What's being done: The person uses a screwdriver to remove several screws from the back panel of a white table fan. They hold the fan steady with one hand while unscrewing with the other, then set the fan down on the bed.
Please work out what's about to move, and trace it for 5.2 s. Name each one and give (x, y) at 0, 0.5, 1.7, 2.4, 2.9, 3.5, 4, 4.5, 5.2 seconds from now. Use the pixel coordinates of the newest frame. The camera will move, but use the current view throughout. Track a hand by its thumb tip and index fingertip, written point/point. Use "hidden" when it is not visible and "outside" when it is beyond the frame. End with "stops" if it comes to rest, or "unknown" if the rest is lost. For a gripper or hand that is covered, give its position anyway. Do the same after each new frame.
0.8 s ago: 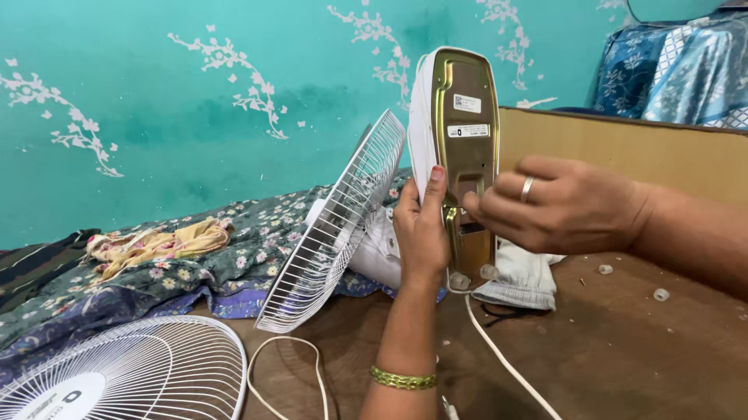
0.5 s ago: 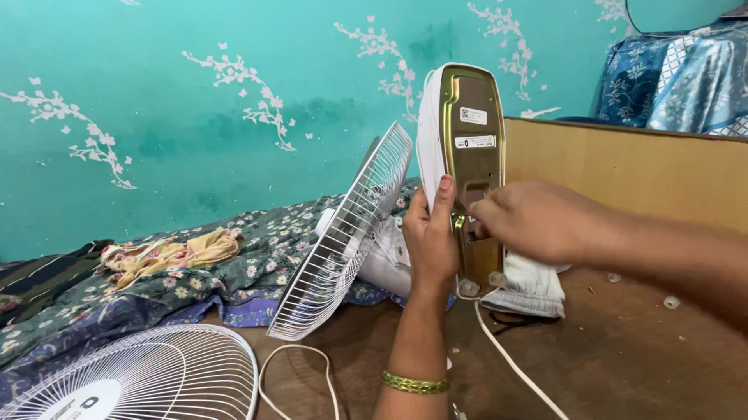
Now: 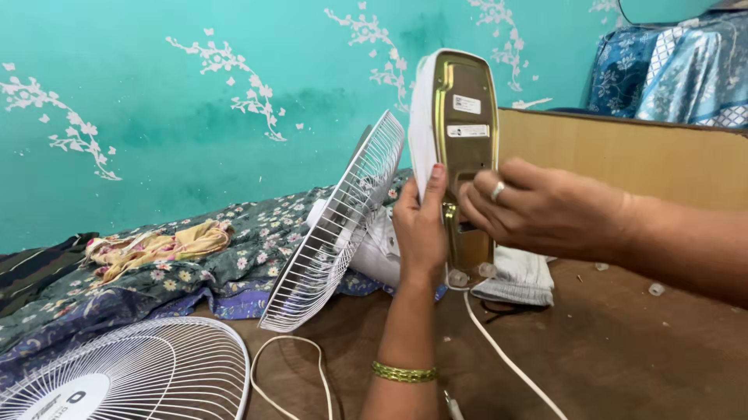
right hand: (492, 211)/(494, 194) (467, 205)/(470, 212) (481, 227)/(477, 211) (478, 213)/(497, 226) (497, 213)/(471, 184) (474, 206)/(495, 222) (500, 214)/(479, 190) (486, 211)/(494, 224) (475, 213)/(488, 206)

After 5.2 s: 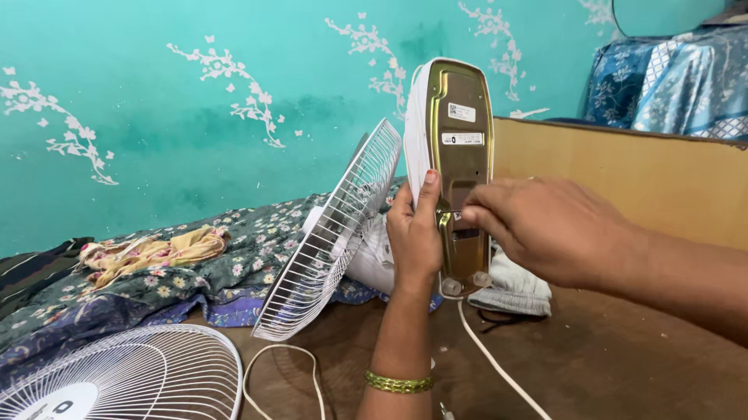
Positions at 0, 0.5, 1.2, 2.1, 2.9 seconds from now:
right hand: (471, 220)/(484, 213) (496, 217)/(501, 215) (487, 215)/(498, 217) (500, 226)/(511, 220) (489, 221)/(487, 201)

